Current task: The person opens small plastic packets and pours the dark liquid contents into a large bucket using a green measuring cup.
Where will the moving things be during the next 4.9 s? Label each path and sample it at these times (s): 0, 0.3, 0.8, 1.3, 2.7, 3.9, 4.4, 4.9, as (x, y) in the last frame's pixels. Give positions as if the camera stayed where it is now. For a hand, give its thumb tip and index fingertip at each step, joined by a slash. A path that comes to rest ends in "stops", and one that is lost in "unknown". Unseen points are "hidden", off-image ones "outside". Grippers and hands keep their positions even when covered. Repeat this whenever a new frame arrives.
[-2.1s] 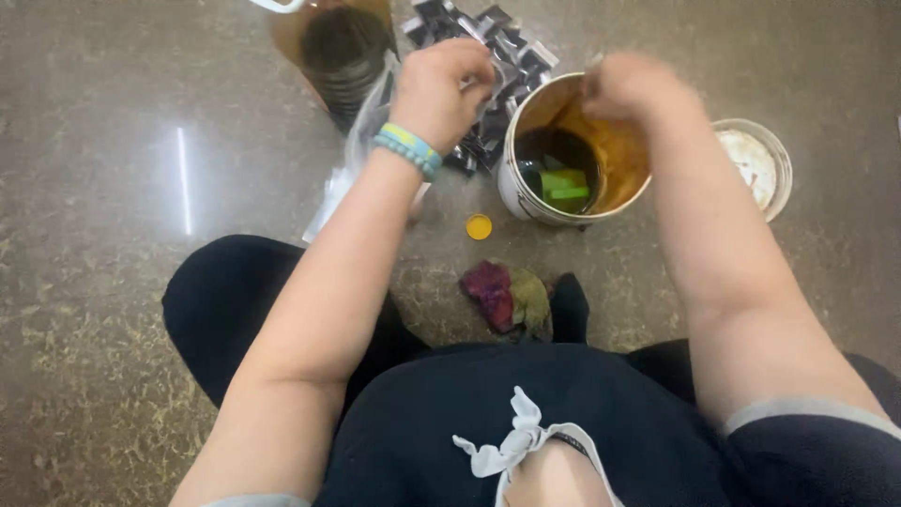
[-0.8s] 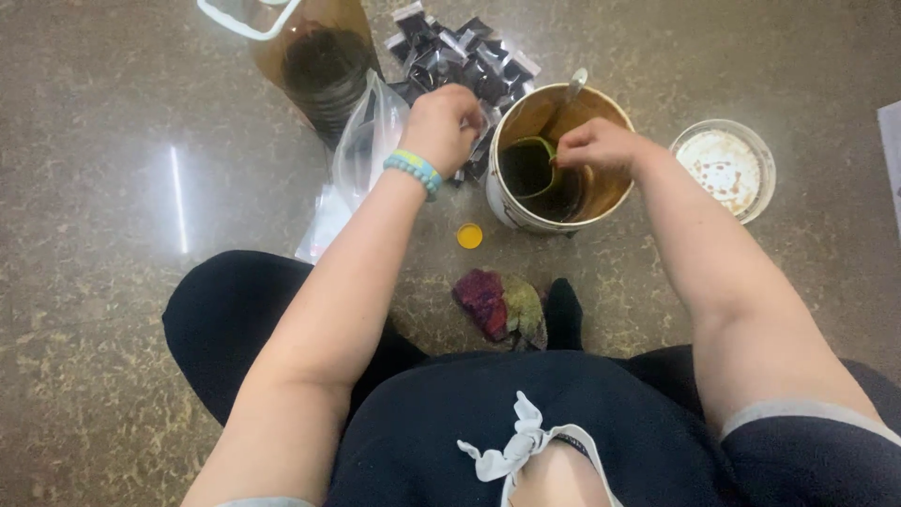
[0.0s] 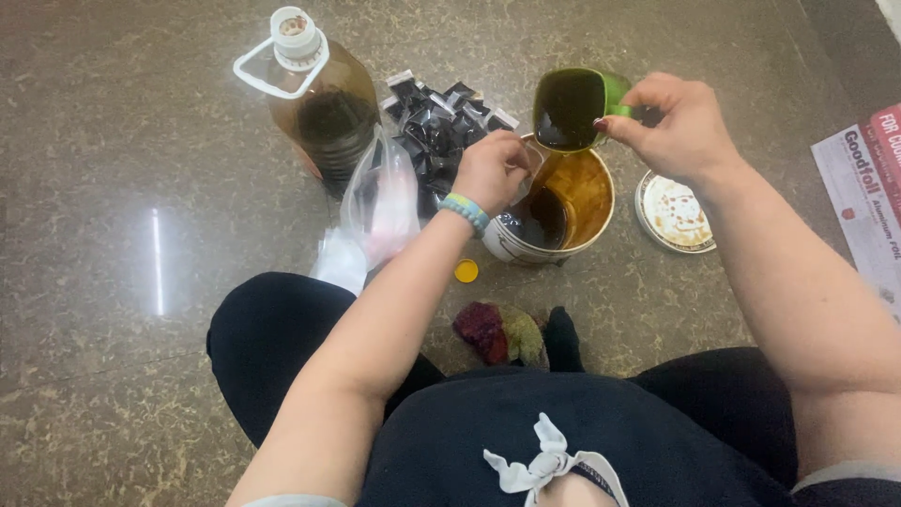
green measuring cup: (576, 108) (574, 101) (574, 86) (555, 204) (523, 242) stops
small clear zip pouch: (532, 159) (525, 171) (521, 173) (503, 153) (498, 141) (503, 132) (504, 140) (487, 130)
left hand: (523, 169)/(523, 164) (519, 164)/(522, 159) (510, 163)/(512, 159) (493, 148)/(495, 146) (484, 125)/(483, 98) (494, 112)/(497, 109) (504, 119)/(505, 114) (473, 94)/(468, 99)
right hand: (604, 128)/(619, 127) (599, 121)/(611, 107) (613, 108)/(628, 110) (573, 183)/(582, 191) (513, 137)/(507, 126) (516, 112)/(520, 77) (514, 118)/(519, 86) (515, 114)/(514, 88)

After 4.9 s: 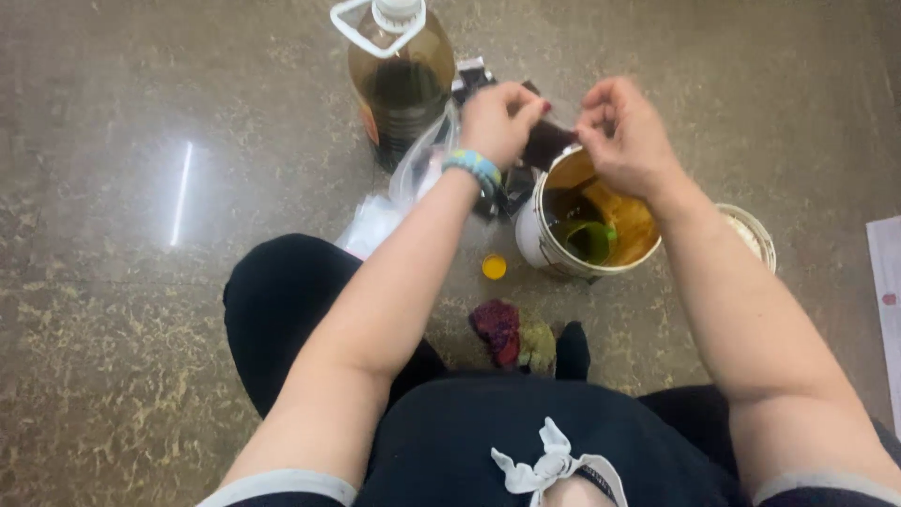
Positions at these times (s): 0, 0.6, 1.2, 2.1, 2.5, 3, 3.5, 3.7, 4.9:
small clear zip pouch: hidden hidden hidden (484, 143) (503, 116) (520, 136) (517, 135) (520, 141) (533, 161)
left hand: (543, 103)/(536, 107) (426, 141)/(429, 140) (435, 191)/(432, 182) (464, 148)/(467, 145) (470, 107)/(478, 103) (510, 116)/(512, 111) (521, 121)/(509, 128) (525, 128)/(513, 129) (522, 175)/(522, 166)
right hand: (579, 132)/(586, 106) (502, 239)/(489, 212) (517, 337)/(518, 331) (489, 183)/(501, 140) (524, 144)/(525, 139) (507, 155)/(510, 115) (524, 149)/(513, 126) (524, 149)/(513, 134) (540, 149)/(541, 136)

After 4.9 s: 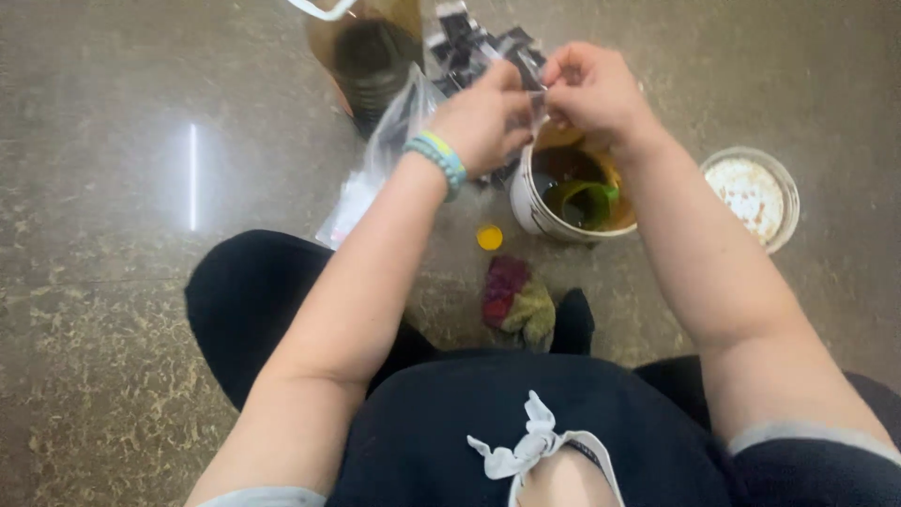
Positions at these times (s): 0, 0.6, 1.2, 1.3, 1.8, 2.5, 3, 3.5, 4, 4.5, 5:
green measuring cup: (587, 206) (581, 207) (571, 176) (587, 152) (692, 67) (695, 37) (638, 127) (571, 220) stops
small clear zip pouch: (538, 110) (523, 126) (520, 133) (525, 129) (588, 133) (581, 144) (556, 128) (552, 135) (563, 127) (556, 112) (563, 120)
left hand: (526, 128)/(525, 117) (509, 126)/(513, 125) (511, 127)/(516, 123) (517, 127)/(521, 121) (582, 137)/(584, 128) (580, 130)/(583, 119) (556, 112)/(553, 102) (556, 113)/(552, 108) (559, 103)/(559, 84) (550, 93)/(552, 85) (565, 103)/(563, 97)
right hand: (546, 96)/(547, 81) (616, 211)/(611, 196) (603, 183)/(615, 177) (620, 161)/(635, 163) (718, 103)/(747, 96) (721, 85)/(768, 70) (673, 135)/(668, 136) (617, 151)/(613, 144) (575, 116)/(577, 106) (586, 104)/(595, 59) (579, 112)/(586, 69)

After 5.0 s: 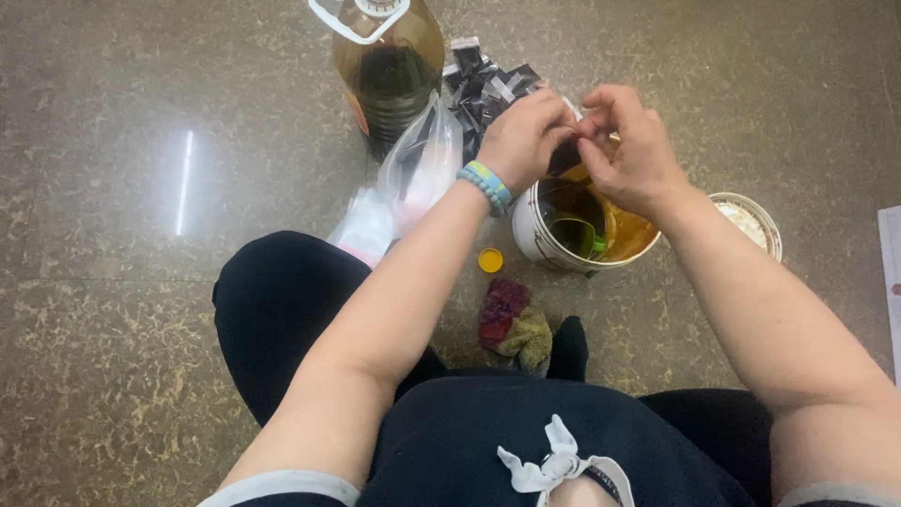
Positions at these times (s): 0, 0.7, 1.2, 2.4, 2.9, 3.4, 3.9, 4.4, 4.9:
small clear zip pouch: hidden hidden hidden hidden (491, 104) (503, 104) (520, 141) (516, 130) (536, 122)
red and olive cloth rag: (514, 325) (514, 325) (514, 325) (491, 323) (496, 310) stops
left hand: (568, 131)/(566, 126) (556, 101)/(554, 107) (473, 80)/(467, 84) (427, 107)/(433, 101) (458, 92)/(442, 65) (495, 105)/(505, 107) (518, 128)/(517, 138) (513, 127)/(507, 130) (517, 143)/(526, 138)
right hand: (580, 140)/(590, 102) (587, 132)/(600, 99) (570, 138)/(581, 119) (484, 305)/(470, 282) (531, 115)/(522, 112) (513, 138)/(503, 100) (526, 139)/(520, 127) (520, 142)/(519, 124) (547, 123)/(555, 113)

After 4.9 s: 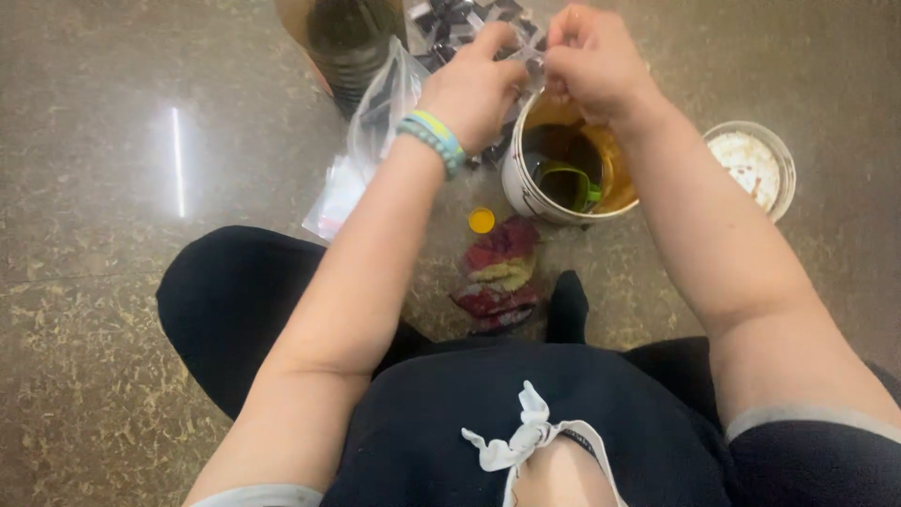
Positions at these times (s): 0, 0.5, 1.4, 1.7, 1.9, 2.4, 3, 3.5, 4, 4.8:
green measuring cup: (567, 189) (564, 188) (572, 196) (580, 179) (586, 166) (607, 123) (669, 11) outside outside (576, 180)
small clear zip pouch: (532, 63) (499, 69) (514, 81) (513, 84) (512, 84) (529, 106) (580, 106) (579, 110) (573, 109) (533, 107)
left hand: (512, 91)/(522, 84) (495, 71)/(489, 61) (509, 81)/(501, 73) (507, 85)/(501, 76) (505, 91)/(499, 81) (523, 105)/(528, 103) (577, 96)/(578, 90) (577, 89)/(578, 83) (573, 86)/(576, 80) (534, 86)/(533, 80)
right hand: (547, 64)/(554, 50) (600, 187)/(590, 176) (564, 194)/(568, 191) (559, 200)/(563, 192) (536, 177)/(540, 174) (645, 125)/(661, 123) (700, 39)/(739, 37) (708, 36)/(762, 27) (746, 3)/(770, 5) (591, 175)/(597, 169)

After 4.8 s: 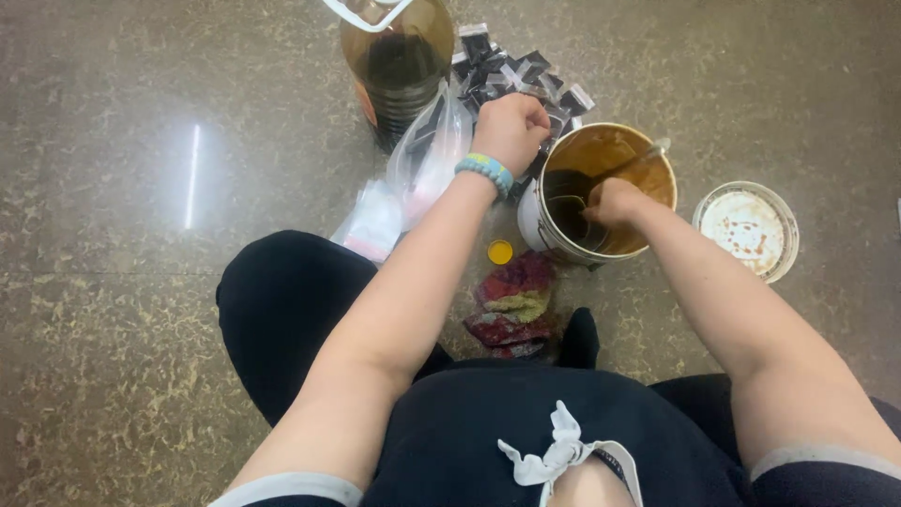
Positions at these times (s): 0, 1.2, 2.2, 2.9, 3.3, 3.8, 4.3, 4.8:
small clear zip pouch: (542, 148) (565, 118) (541, 110) hidden hidden hidden hidden hidden
small clear zip pouch: hidden hidden hidden hidden hidden hidden (505, 96) (549, 63)
red and olive cloth rag: (512, 307) (512, 307) (512, 307) (512, 307) (505, 320) (493, 329) (507, 300) (507, 300)
left hand: (544, 130)/(543, 124) (562, 92)/(561, 92) (507, 64)/(510, 66) (436, 166)/(430, 168) (438, 164)/(437, 167) (442, 116)/(446, 109) (476, 97)/(487, 89) (556, 72)/(554, 69)
right hand: (587, 214)/(592, 210) (597, 102)/(612, 71) (565, 107)/(569, 83) (493, 313)/(492, 307) (514, 316)/(512, 310) (502, 323)/(466, 291) (523, 108)/(513, 94) (544, 115)/(544, 54)

